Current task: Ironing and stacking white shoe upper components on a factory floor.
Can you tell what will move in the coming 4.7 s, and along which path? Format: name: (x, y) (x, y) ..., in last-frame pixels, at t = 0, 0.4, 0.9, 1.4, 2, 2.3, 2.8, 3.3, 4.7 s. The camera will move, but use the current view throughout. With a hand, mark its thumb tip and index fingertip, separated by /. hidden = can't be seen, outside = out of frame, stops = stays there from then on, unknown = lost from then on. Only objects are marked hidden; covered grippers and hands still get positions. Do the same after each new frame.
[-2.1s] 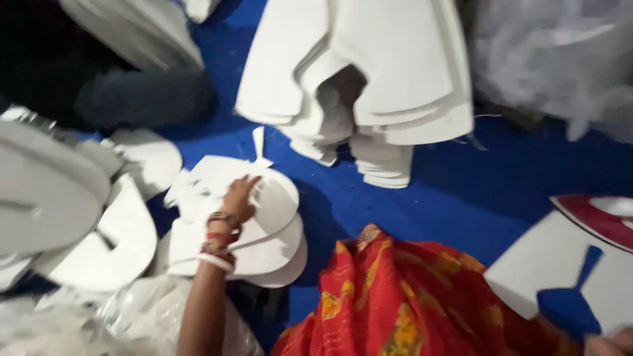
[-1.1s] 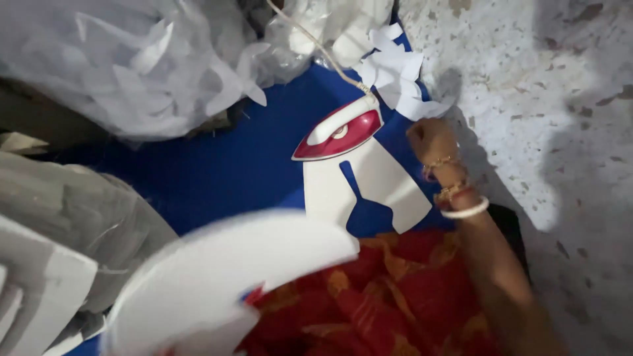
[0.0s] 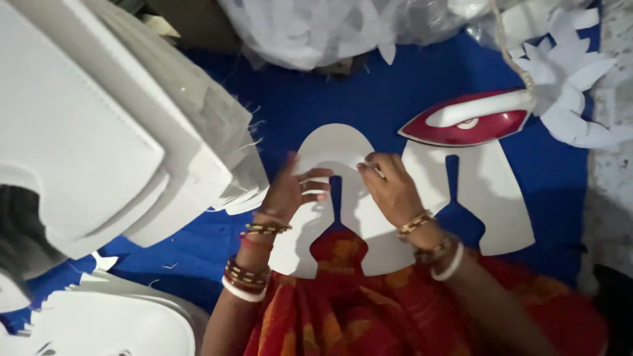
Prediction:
red and white electric iron: (467, 119) (467, 119) (467, 119) (467, 119) (457, 124) (473, 116) (460, 150) (496, 139) (375, 137)
curved white toe reinforcement strip: (336, 160) (336, 149) (337, 138) (337, 138) (336, 144) (336, 144) (336, 144) (336, 144) hidden
left hand: (290, 160)/(321, 166) (305, 166)/(303, 156) (312, 162)/(303, 148) (312, 165)/(303, 151) (402, 237)/(406, 206) (416, 252)/(421, 213) (417, 251)/(425, 213) (419, 252)/(426, 214) (391, 251)/(398, 241)
right hand: (367, 174)/(366, 166) (365, 171)/(365, 155) (365, 155)/(365, 142) (366, 152)/(364, 140) (451, 96)/(477, 102) (451, 94)/(491, 108) (438, 142)/(481, 148) (478, 133)/(519, 131) (356, 127)/(404, 131)

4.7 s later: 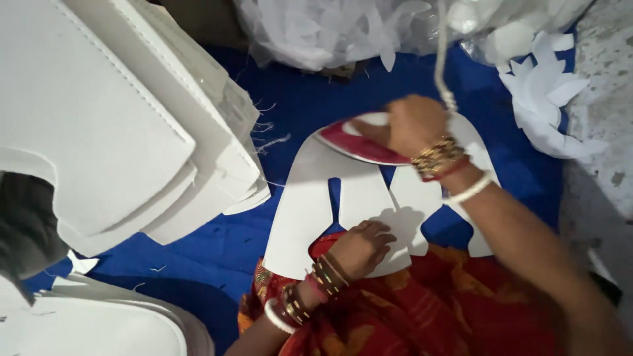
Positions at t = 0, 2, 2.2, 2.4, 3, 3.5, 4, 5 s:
red and white electric iron: (374, 138) (343, 141) stops
white shoe upper: (450, 183) hidden outside outside (67, 112) stops
white shoe upper: (94, 328) (94, 328) (94, 328) (91, 335) (272, 252) (459, 167) (449, 186) (449, 186)
left hand: (386, 250)/(393, 240) (190, 351)/(122, 310) outside/(121, 321) (176, 354)/(99, 342) unknown

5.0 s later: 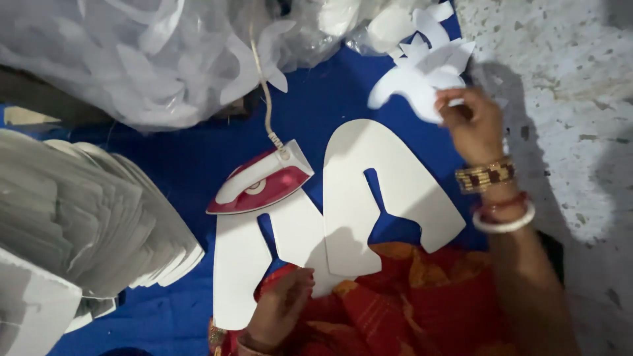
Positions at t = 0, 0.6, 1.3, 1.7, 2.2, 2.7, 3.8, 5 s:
red and white electric iron: (260, 181) (260, 181) (260, 181) (256, 168) (245, 189) (255, 179) (275, 162) (271, 165)
curved white toe reinforcement strip: (408, 89) (363, 135) (347, 140) (333, 155) stops
left hand: (305, 293)/(309, 275) (305, 296)/(307, 275) (273, 282)/(273, 264) (271, 274)/(257, 246) (263, 266)/(241, 238) stops
right hand: (439, 103)/(439, 96) (388, 135)/(388, 131) (334, 141)/(329, 131) (221, 170)/(256, 155) (210, 208)/(234, 180) (221, 190)/(245, 168) (242, 160)/(276, 147) (244, 168)/(268, 144)

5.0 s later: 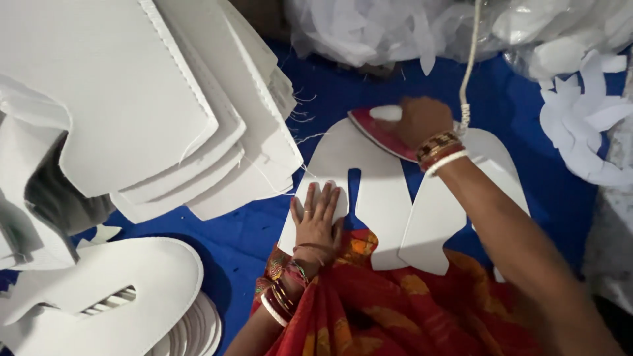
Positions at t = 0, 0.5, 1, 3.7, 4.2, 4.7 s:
red and white electric iron: (396, 131) (388, 129) (371, 149) (493, 141) stops
white shoe upper: (107, 300) (107, 300) (107, 300) (99, 297) (154, 259) hidden
left hand: (340, 221)/(337, 186) (341, 220)/(336, 185) (342, 221)/(333, 188) (127, 265)/(109, 239) (186, 215)/(181, 187) unknown
right hand: (375, 122)/(404, 110) (360, 122)/(393, 119) (370, 144)/(369, 135) unknown

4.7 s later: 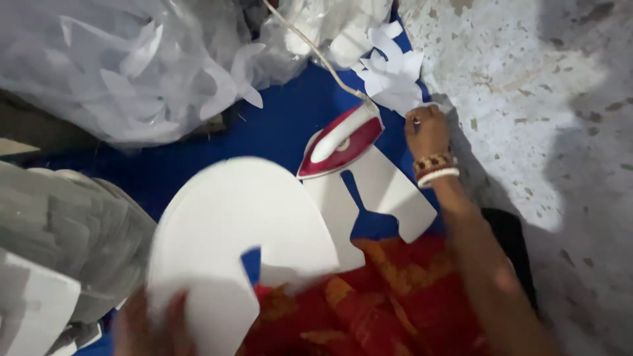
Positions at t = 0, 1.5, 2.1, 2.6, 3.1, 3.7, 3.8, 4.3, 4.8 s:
red and white electric iron: (341, 140) (341, 140) (341, 140) (338, 149) (349, 138) (356, 162) (356, 171) (366, 139) (365, 120)
curved white toe reinforcement strip: (420, 109) (247, 185) stops
right hand: (409, 122)/(409, 119) (267, 183)/(271, 174) (264, 180)/(265, 173) (319, 142)/(337, 135) (326, 141)/(356, 114) (337, 170)/(367, 153) (333, 175)/(354, 150) (344, 134)/(374, 117) (339, 112)/(371, 99)

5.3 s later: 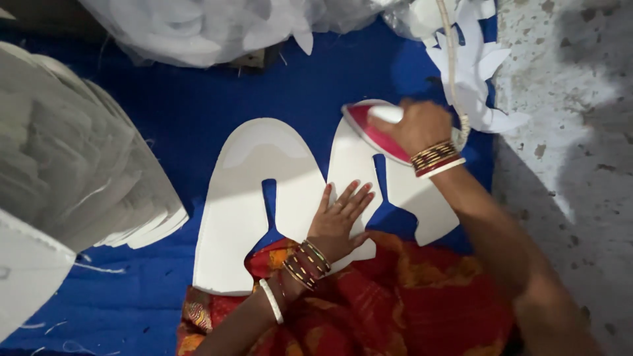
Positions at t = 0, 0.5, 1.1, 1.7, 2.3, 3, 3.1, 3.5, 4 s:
red and white electric iron: (392, 131) (392, 129) (406, 110) (266, 149) (277, 142) stops
white shoe upper: (386, 176) (386, 176) (386, 176) (386, 176) (385, 175) hidden hidden outside outside
left hand: (371, 237)/(372, 193) (369, 237)/(372, 193) (363, 237)/(366, 198) (268, 269)/(273, 244) (191, 304)/(192, 286) outside outside outside outside
right hand: (370, 116)/(410, 112) (371, 122)/(410, 116) (389, 88)/(426, 85) (225, 165)/(255, 138) (419, 171)/(447, 164) unknown

